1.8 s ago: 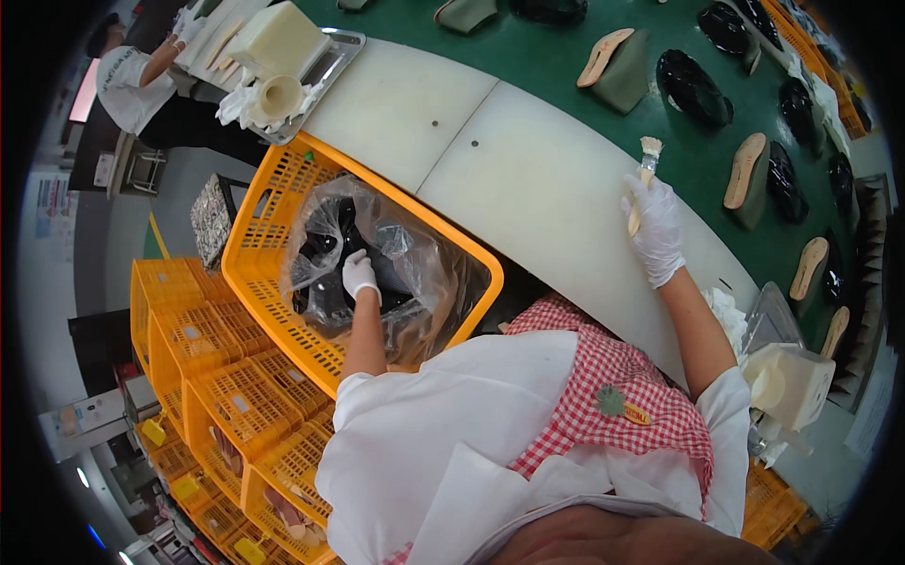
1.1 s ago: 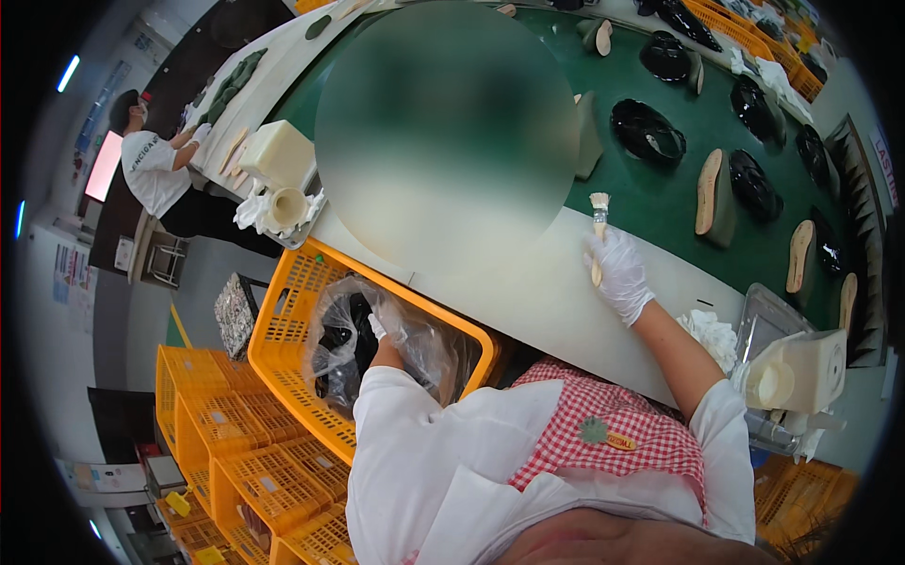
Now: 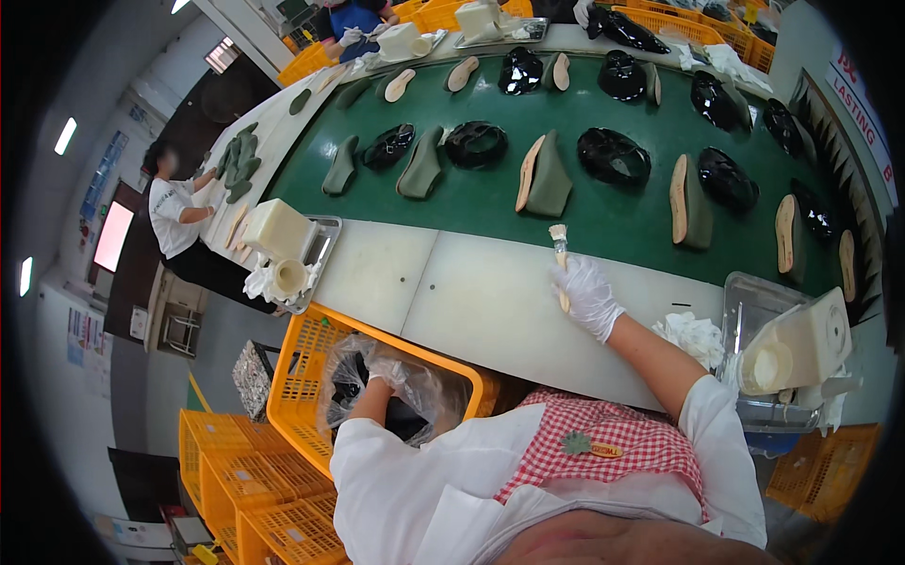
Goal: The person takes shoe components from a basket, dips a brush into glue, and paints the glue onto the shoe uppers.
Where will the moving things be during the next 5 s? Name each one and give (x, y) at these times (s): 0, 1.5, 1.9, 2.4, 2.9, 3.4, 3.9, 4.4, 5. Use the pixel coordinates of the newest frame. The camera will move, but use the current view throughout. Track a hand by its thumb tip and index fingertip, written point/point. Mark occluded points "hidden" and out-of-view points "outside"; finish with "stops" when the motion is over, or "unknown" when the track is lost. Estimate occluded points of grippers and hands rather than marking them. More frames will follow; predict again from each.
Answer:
wooden-handled glue brush: (561, 266) (624, 314) (632, 335) (637, 331) (630, 331) (628, 329) (622, 339) (614, 323) (611, 319)
stack of glossy black shoe uppers: hidden (425, 273) (462, 296) stops
left hand: (394, 378)/(395, 362) (441, 328)/(414, 286) (387, 333)/(369, 318) (391, 397)/(385, 391) unknown
right hand: (556, 286)/(556, 273) (602, 337)/(603, 312) (615, 350)/(615, 328) (621, 346)/(621, 323) (616, 349)/(620, 326) (608, 349)/(615, 325) (602, 354)/(609, 332) (595, 341)/(601, 320) (589, 338)/(599, 316)

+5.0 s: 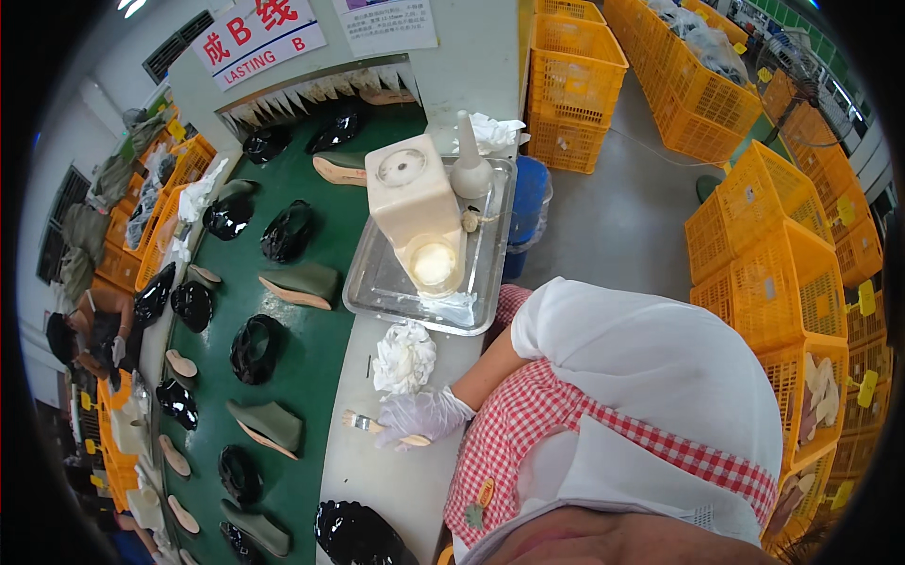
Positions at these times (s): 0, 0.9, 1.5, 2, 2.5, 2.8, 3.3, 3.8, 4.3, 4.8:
wooden-handled glue brush: (385, 429) (393, 422) (389, 419) (388, 419) (400, 385) (402, 386) (404, 390) (404, 387) (404, 387) (394, 396)
stack of glossy black shoe uppers: hidden outside outside outside (366, 498) (367, 511) (360, 545) (371, 554) stops
left hand: (360, 423)/(355, 424) outside outside outside (418, 480)/(368, 472) (409, 490)/(365, 485) (409, 533)/(349, 531) outside outside outside
right hand: (402, 450)/(380, 443) (410, 438)/(387, 435) (407, 433)/(384, 434) (404, 434)/(380, 434) (412, 406)/(387, 401) (415, 406)/(392, 401) (417, 409)/(395, 406) (416, 406)/(395, 403) (418, 405)/(396, 402) (411, 415)/(382, 414)

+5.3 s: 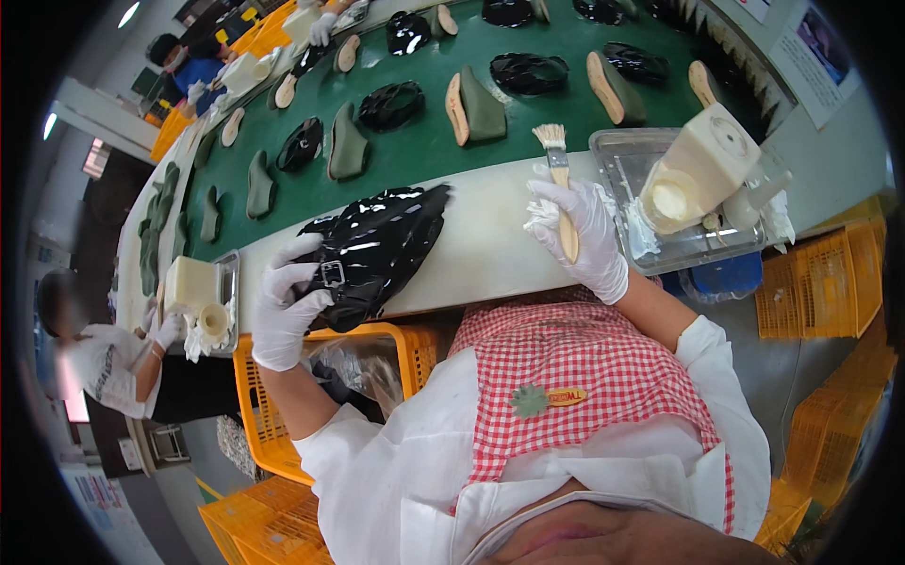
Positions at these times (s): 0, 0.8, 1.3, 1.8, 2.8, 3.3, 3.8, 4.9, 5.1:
wooden-handled glue brush: (561, 189) (643, 200) (625, 232) (690, 209) (663, 215) (675, 216) (668, 228) (676, 217) (651, 242)
black mesh-lined shoe upper: (375, 251) (545, 254) (536, 277) (539, 248) (574, 255) (552, 248) (554, 236) (561, 218) (563, 204)
left hand: (332, 300)/(321, 272) (462, 242)/(488, 221) (499, 256)/(526, 249) (532, 242)/(545, 234) (563, 247)/(573, 236) (551, 212)/(556, 210) (548, 204)/(555, 190) (554, 204)/(549, 183) (550, 192)/(543, 172)
right hand: (538, 227)/(539, 187) (620, 218)/(620, 187) (603, 253)/(603, 225) (680, 203)/(673, 193) (654, 219)/(651, 209) (665, 218)/(664, 205) (663, 231)/(662, 222) (672, 209)/(669, 200) (642, 239)/(640, 228)

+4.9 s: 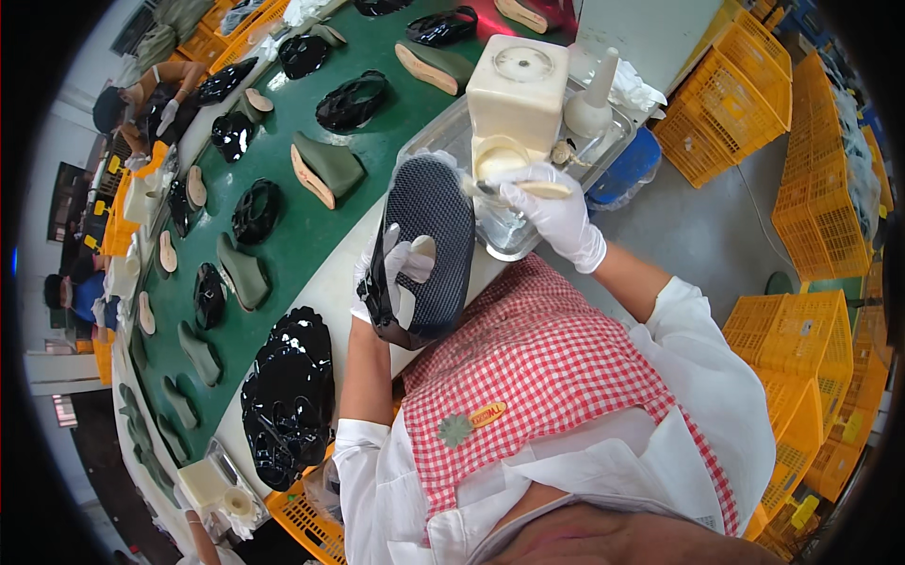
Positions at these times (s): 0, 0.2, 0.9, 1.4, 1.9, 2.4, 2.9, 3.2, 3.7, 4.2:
wooden-handled glue brush: (516, 188) (509, 224) (494, 224) (495, 191) (487, 236) (479, 256) (481, 281) (474, 253) (504, 196) (423, 246)
black mesh-lined shoe upper: (421, 250) (416, 235) (419, 212) (399, 214) (401, 229) (417, 258) (407, 271) (404, 269) (339, 273) (418, 299)
left hand: (404, 246)/(394, 225) (396, 236)/(384, 218) (412, 229)/(409, 208) (396, 234)/(399, 215) (380, 248)/(394, 227) (392, 271)/(389, 244) (379, 277)/(371, 248) (370, 270)/(364, 248) (348, 290)/(309, 238) (433, 315)/(406, 253)
right hand: (506, 185)/(499, 176) (498, 228)/(491, 219) (477, 235)/(485, 222) (483, 201)/(478, 184) (484, 243)/(474, 230) (468, 265)/(460, 258) (469, 289)/(463, 289) (460, 267)/(456, 266) (481, 208)/(464, 202) (422, 264)/(400, 254)

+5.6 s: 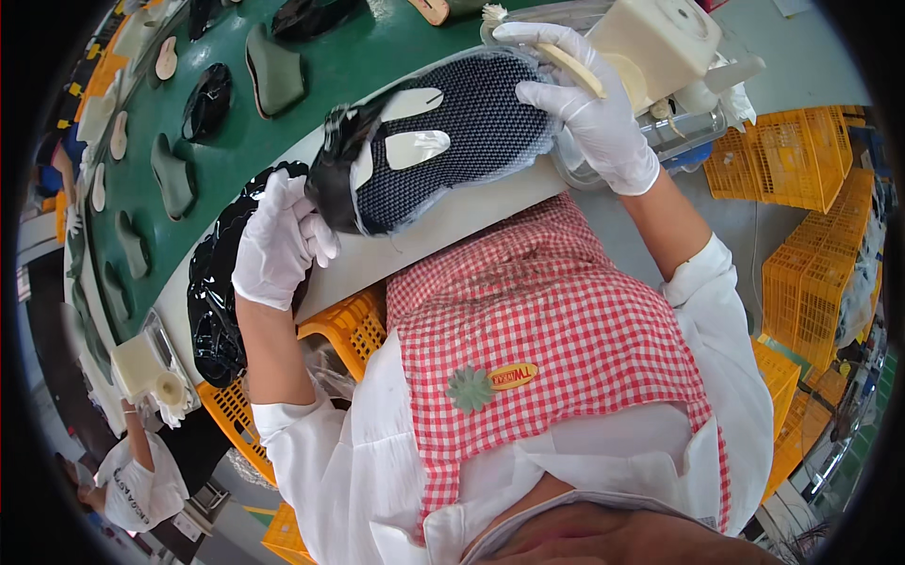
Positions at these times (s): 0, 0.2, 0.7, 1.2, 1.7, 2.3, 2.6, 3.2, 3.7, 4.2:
wooden-handled glue brush: (544, 49) (542, 28) (587, 65) (626, 70) (653, 128) (576, 146) (583, 149) (559, 135) stops
black mesh-lined shoe upper: (431, 141) (379, 139) (88, 179) (89, 241) (157, 163) stops
crumpled white rag: (505, 129) (505, 129) (505, 129) (505, 129) (505, 129) (505, 129) (505, 129) (445, 121) (446, 126) (490, 209)
left hand: (278, 178)/(321, 177) (233, 208)/(242, 184) (81, 233)/(84, 225) (105, 226)/(98, 226) (111, 195)/(117, 181) (389, 299)/(393, 280) (417, 259)/(414, 248) (466, 239)/(446, 219) (462, 230)/(464, 228) (465, 226)/(478, 223)
right hand: (523, 95)/(506, 35) (515, 69)/(501, 12) (576, 93)/(566, 45) (599, 100)/(587, 55) (622, 133)/(613, 101) (587, 152)/(558, 129) (589, 161)/(566, 135) (461, 130)/(429, 118) (462, 139)/(447, 125) (493, 203)/(468, 187)

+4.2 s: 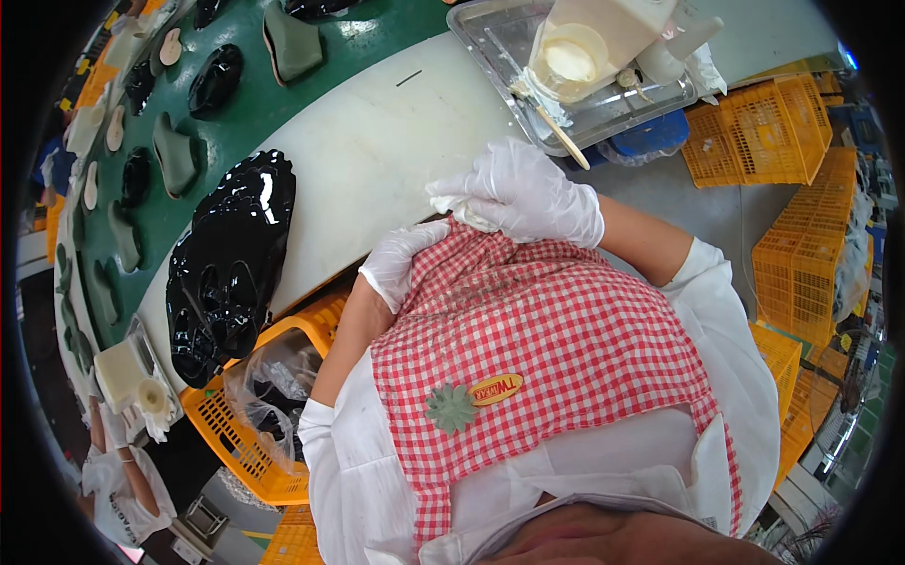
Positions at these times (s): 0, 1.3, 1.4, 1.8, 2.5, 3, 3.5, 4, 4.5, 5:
wooden-handled glue brush: (549, 124) (549, 124) (549, 124) hidden hidden hidden hidden (564, 132) (588, 128) (580, 107)
black mesh-lined shoe upper: hidden hidden hidden hidden hidden hidden hidden (231, 270) (167, 300) (416, 216)
crumpled white rag: (467, 206) (492, 206) (497, 197) (477, 143) (436, 100) (432, 99) (446, 97) stops
left hand: (441, 227)/(455, 222) (446, 245)/(461, 232) (439, 242)/(452, 229) (434, 219)/(443, 228) (362, 212)/(348, 204) (371, 246)/(352, 236) (240, 357)/(236, 327) (212, 345)/(209, 335) (183, 322)/(145, 287) (388, 199)/(404, 181)
right hand: (470, 200)/(443, 184) (483, 219)/(496, 209) (485, 208)/(500, 200) (453, 125)/(460, 113) (442, 123)/(425, 71) (447, 103)/(429, 55) (493, 97)/(472, 65) (577, 171)/(582, 121) (592, 147)/(586, 127) (551, 110)/(552, 99)

